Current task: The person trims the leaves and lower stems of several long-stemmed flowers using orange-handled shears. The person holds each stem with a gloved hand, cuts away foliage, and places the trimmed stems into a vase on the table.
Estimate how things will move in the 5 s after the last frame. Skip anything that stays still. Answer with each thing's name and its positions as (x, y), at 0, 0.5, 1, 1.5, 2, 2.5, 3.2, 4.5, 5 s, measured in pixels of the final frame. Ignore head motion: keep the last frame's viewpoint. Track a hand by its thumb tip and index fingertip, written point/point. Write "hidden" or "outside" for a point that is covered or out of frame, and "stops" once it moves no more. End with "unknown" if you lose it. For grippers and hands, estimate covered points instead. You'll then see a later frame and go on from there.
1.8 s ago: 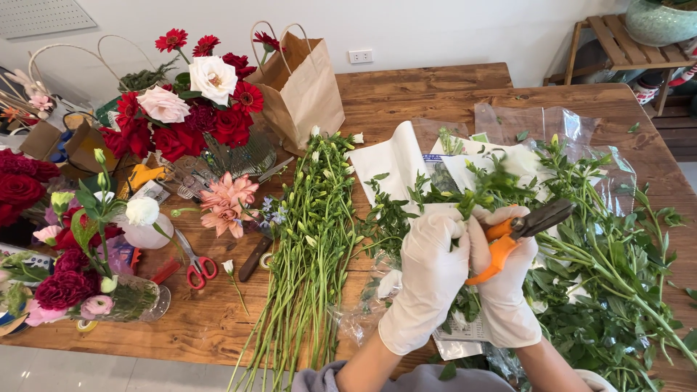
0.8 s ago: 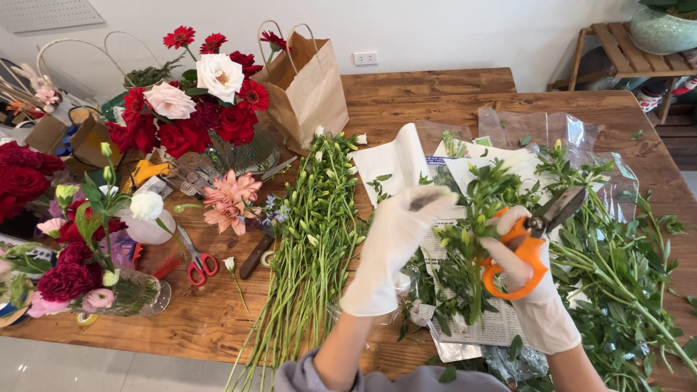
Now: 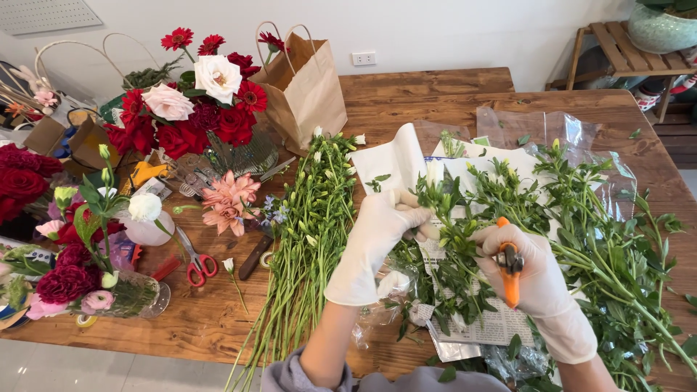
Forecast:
orange-handled shears: (510, 265) (518, 261) (509, 256) (492, 254) (504, 246) (488, 261) (475, 256) (244, 278) (233, 252)
short sprig with white flower: (449, 223) (448, 234) (456, 230) (449, 226) (439, 225) (432, 229) (413, 229) (57, 331) (48, 326)
left hand: (432, 213)/(427, 210) (419, 230)/(417, 226) (359, 191)/(364, 188) (464, 229)/(439, 197) (437, 227)/(436, 230) (422, 237)/(413, 229) (404, 232)/(405, 231) (95, 316)/(96, 323) (84, 309)/(92, 315)
right hand: (476, 250)/(488, 251) (480, 266)/(491, 258) (467, 261)/(483, 252) (455, 254)/(468, 246) (461, 248)/(480, 243) (446, 266)/(462, 255) (439, 261)/(451, 251) (249, 280)/(226, 256) (225, 255)/(225, 222)

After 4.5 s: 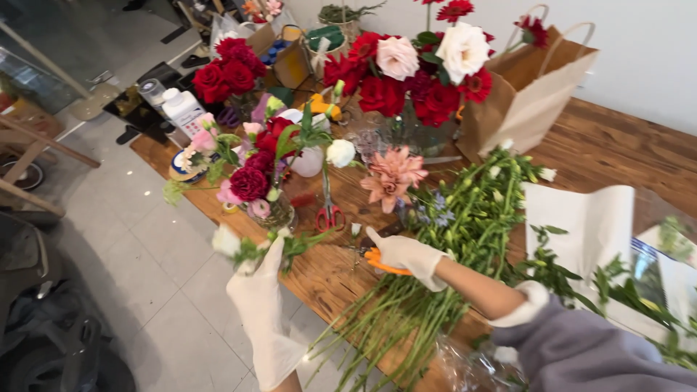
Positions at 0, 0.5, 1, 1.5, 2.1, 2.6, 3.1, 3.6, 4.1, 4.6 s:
orange-handled shears: (376, 257) (373, 225) (402, 211) (408, 211) (418, 216) (416, 247) outside outside outside outside
short sprig with white flower: (267, 248) (246, 225) (302, 185) (307, 181) (357, 169) (408, 200) stops
left hand: (281, 241)/(273, 242) (267, 223)/(265, 228) (326, 184)/(322, 186) (320, 180)/(318, 181) (370, 161)/(363, 171) (377, 176)/(367, 183) (457, 309)/(460, 310) outside outside outside
right hand: (381, 263)/(368, 227) (366, 224)/(378, 192) (395, 226)/(395, 190) (401, 226)/(405, 194) (408, 233)/(403, 212) (403, 260)/(393, 268) outside outside outside outside

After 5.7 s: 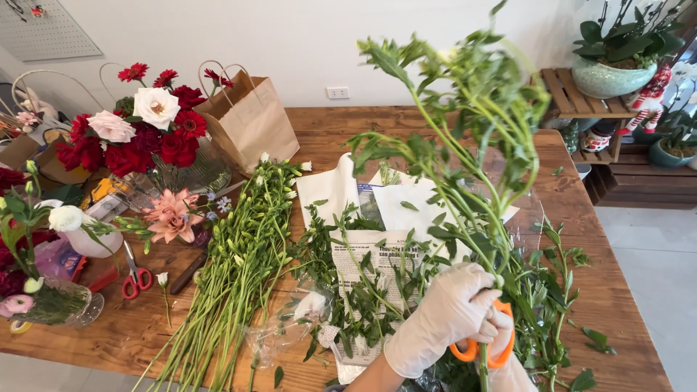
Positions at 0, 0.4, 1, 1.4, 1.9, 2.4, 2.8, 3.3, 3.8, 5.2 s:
orange-handled shears: (485, 327) (492, 317) (548, 278) (579, 299) (530, 340) (525, 360) (527, 345) (515, 345) (497, 349) (542, 358)
long branching stem with buds: (479, 180) (487, 179) (551, 195) (552, 212) (478, 227) (469, 238) (471, 239) (441, 244) (429, 230) (477, 224)
left hand: (496, 290)/(490, 296) (501, 281)/(491, 293) (420, 267)/(419, 273) (360, 249)/(356, 260) (497, 298)/(486, 256) (483, 301)/(486, 318) (434, 311)/(428, 274) (441, 286)/(446, 284) (447, 288)/(443, 279) (376, 210)/(399, 174)
right hand: (481, 298)/(486, 309) (493, 291)/(483, 311) (534, 257)/(533, 261) (551, 286)/(556, 279) (509, 334)/(501, 340) (501, 352)/(491, 370) (500, 341)/(501, 334) (487, 342)/(488, 333) (507, 359)/(486, 324) (514, 350)/(510, 337)

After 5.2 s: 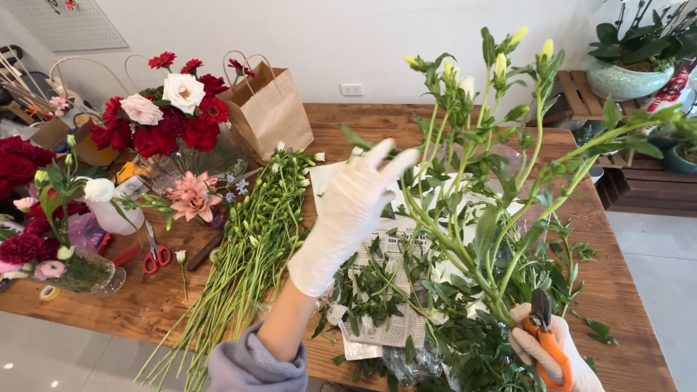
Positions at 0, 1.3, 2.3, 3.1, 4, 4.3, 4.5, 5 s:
orange-handled shears: (543, 338) (566, 334) (570, 336) (554, 356) (572, 355) (569, 354) (558, 353) (530, 342)
long branching stem with buds: (485, 207) (501, 232) (509, 228) (474, 218) (460, 238) (461, 236) (465, 224) (468, 219)
left hand: (389, 185)/(412, 149) (440, 214)/(444, 226) (409, 215)/(407, 204) (371, 199)/(381, 178) (373, 256)/(372, 233) (351, 230)/(371, 226) (390, 222)/(370, 224) (400, 216)/(391, 223)
right hand: (517, 331)/(513, 318) (545, 337)/(541, 325) (545, 334)/(532, 332) (542, 336)/(550, 331) (544, 348)/(533, 332) (546, 338)/(533, 327) (526, 347)/(522, 327) (503, 335)/(501, 323)

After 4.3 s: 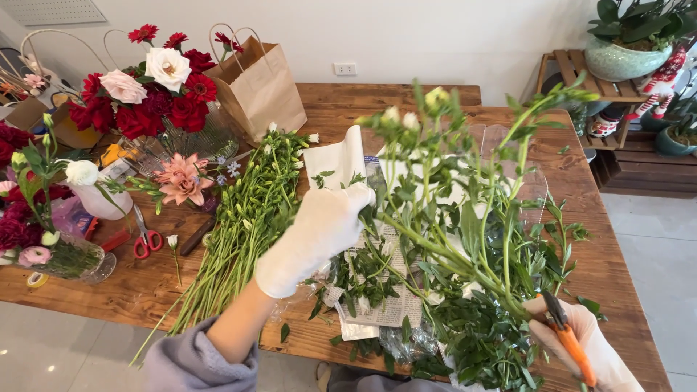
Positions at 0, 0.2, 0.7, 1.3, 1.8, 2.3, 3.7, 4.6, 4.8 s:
orange-handled shears: (564, 332) (554, 332) (526, 322) (498, 317) (432, 305) (432, 298) (454, 211) (428, 228) (441, 223)
long branching stem with buds: (463, 218) (468, 205) (469, 201) (430, 260) (427, 251) (436, 276) stops
short leafy sprig with buds: hidden hidden hidden hidden (375, 235) (362, 230) (403, 219) (411, 205) (415, 203)
left hand: (349, 212)/(370, 207) (390, 203)/(369, 206) (399, 198)/(390, 205) (382, 277)/(376, 267) (382, 276)/(377, 267) (359, 251)/(348, 247) (344, 191)/(358, 187) (451, 200)/(425, 149) (428, 235)/(399, 171)
right hand: (542, 317)/(529, 307) (522, 326)/(518, 307) (500, 315)/(498, 303) (476, 305)/(471, 309) (418, 285)/(419, 311) (415, 298)/(418, 309) (424, 207)/(429, 195) (395, 231)/(401, 217) (411, 218)/(412, 212)

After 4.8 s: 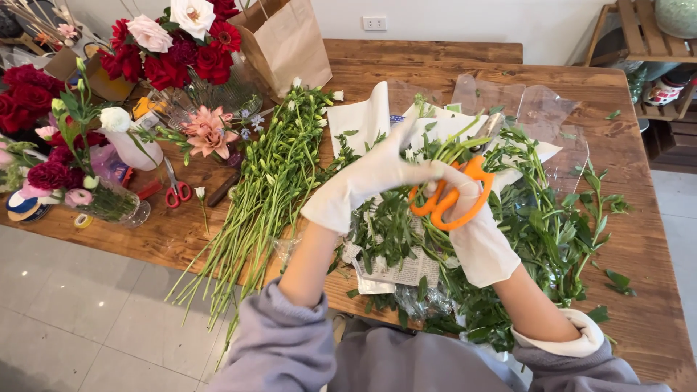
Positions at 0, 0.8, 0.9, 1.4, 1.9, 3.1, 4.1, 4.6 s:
orange-handled shears: (466, 176) (400, 252) (394, 253) (396, 227) (385, 203) (352, 215) (387, 211) (400, 212)
short leafy sprig with buds: (441, 152) (364, 211) (360, 217) (341, 207) (343, 174) (318, 180) (355, 180) (367, 191)
left hand: (452, 181)/(426, 117) (361, 226)/(362, 230) (358, 234)/(358, 235) (335, 228)/(336, 233) (339, 197)/(340, 201) (320, 197)/(323, 203) (356, 187)/(357, 186) (366, 202)/(361, 207)
right hand: (435, 169)/(436, 165) (387, 245)/(371, 262) (382, 243)/(371, 261) (372, 222)/(379, 226) (360, 204)/(367, 199) (331, 218)/(339, 208) (356, 208)/(371, 205) (380, 203)/(393, 203)

